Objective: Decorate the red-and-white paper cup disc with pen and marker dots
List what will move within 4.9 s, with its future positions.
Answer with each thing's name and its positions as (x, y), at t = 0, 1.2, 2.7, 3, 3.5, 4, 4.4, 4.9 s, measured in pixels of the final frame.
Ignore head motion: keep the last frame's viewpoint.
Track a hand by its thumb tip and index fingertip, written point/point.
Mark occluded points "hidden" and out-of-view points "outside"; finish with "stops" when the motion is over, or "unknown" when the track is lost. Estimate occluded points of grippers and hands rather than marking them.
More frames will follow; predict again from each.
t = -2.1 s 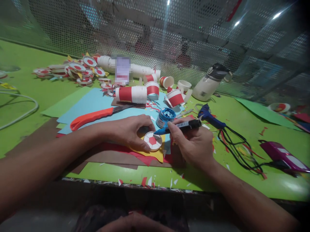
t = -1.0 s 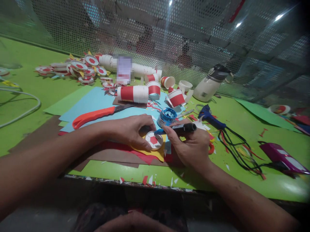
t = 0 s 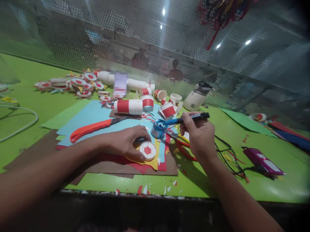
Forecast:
black marker pen with blue tip: (187, 119) (168, 119) (165, 135) (163, 135) stops
right hand: (181, 113)/(182, 119) (161, 118)/(165, 125) (156, 133)/(160, 138) (152, 134)/(157, 139) (151, 135)/(156, 139) stops

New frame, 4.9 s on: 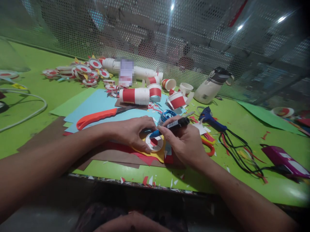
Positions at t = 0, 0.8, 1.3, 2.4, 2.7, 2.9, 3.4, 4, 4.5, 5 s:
right hand: (158, 127)/(163, 130) (164, 123)/(170, 128) (161, 125)/(166, 131) (161, 126)/(165, 132) (160, 126)/(165, 132) (159, 128)/(164, 130) (159, 128)/(164, 131) (164, 124)/(169, 131) (163, 125)/(167, 131) (162, 125)/(166, 131)

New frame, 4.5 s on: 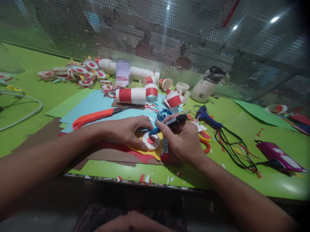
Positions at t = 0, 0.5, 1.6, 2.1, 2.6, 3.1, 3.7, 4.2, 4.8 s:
black marker pen with blue tip: (169, 124) (167, 125) (166, 126) (175, 121) (169, 124) (168, 124) (167, 125) (169, 124) (171, 123)
right hand: (158, 123)/(162, 129) (157, 123)/(162, 129) (155, 124)/(162, 131) (163, 119)/(170, 129) (158, 123)/(164, 130) (157, 123)/(163, 130) (156, 123)/(163, 131) (158, 122)/(165, 130) (159, 120)/(164, 126)

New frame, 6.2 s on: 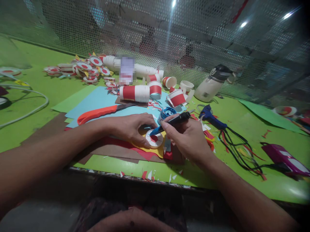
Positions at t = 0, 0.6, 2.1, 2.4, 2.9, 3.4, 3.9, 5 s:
black marker pen with blue tip: (170, 124) (169, 128) (171, 124) (171, 123) (171, 123) (178, 121) (172, 123) (171, 125)
right hand: (161, 124)/(164, 129) (156, 129)/(159, 133) (160, 123)/(164, 132) (160, 122)/(168, 134) (160, 120)/(167, 132) (166, 118)/(172, 131) (161, 121)/(169, 134) (159, 123)/(170, 135)

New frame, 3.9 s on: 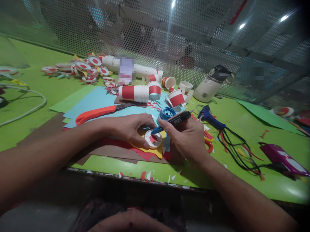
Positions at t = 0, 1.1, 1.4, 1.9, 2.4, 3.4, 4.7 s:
black marker pen with blue tip: (171, 123) (170, 125) (174, 122) (183, 118) (175, 122) (170, 125) (173, 122)
right hand: (160, 121)/(168, 134) (158, 123)/(169, 136) (162, 120)/(175, 136) (172, 112)/(176, 125) (164, 118)/(165, 127) (158, 123)/(161, 129) (161, 119)/(164, 129)

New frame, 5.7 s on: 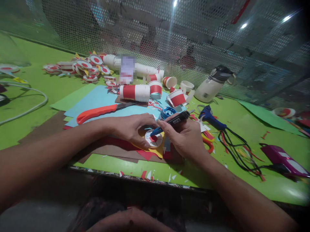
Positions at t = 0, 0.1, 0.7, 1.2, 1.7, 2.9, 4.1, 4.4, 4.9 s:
black marker pen with blue tip: (171, 124) (174, 121) (205, 99) (185, 103) (179, 106) (197, 98) (175, 121) (173, 122) (170, 124)
right hand: (158, 121)/(164, 134) (164, 115)/(168, 128) (199, 97)/(196, 95) (181, 98)/(184, 113) (172, 104)/(174, 114) (193, 89)/(190, 104) (162, 121)/(163, 125) (160, 123)/(162, 125) (159, 125)/(159, 124)

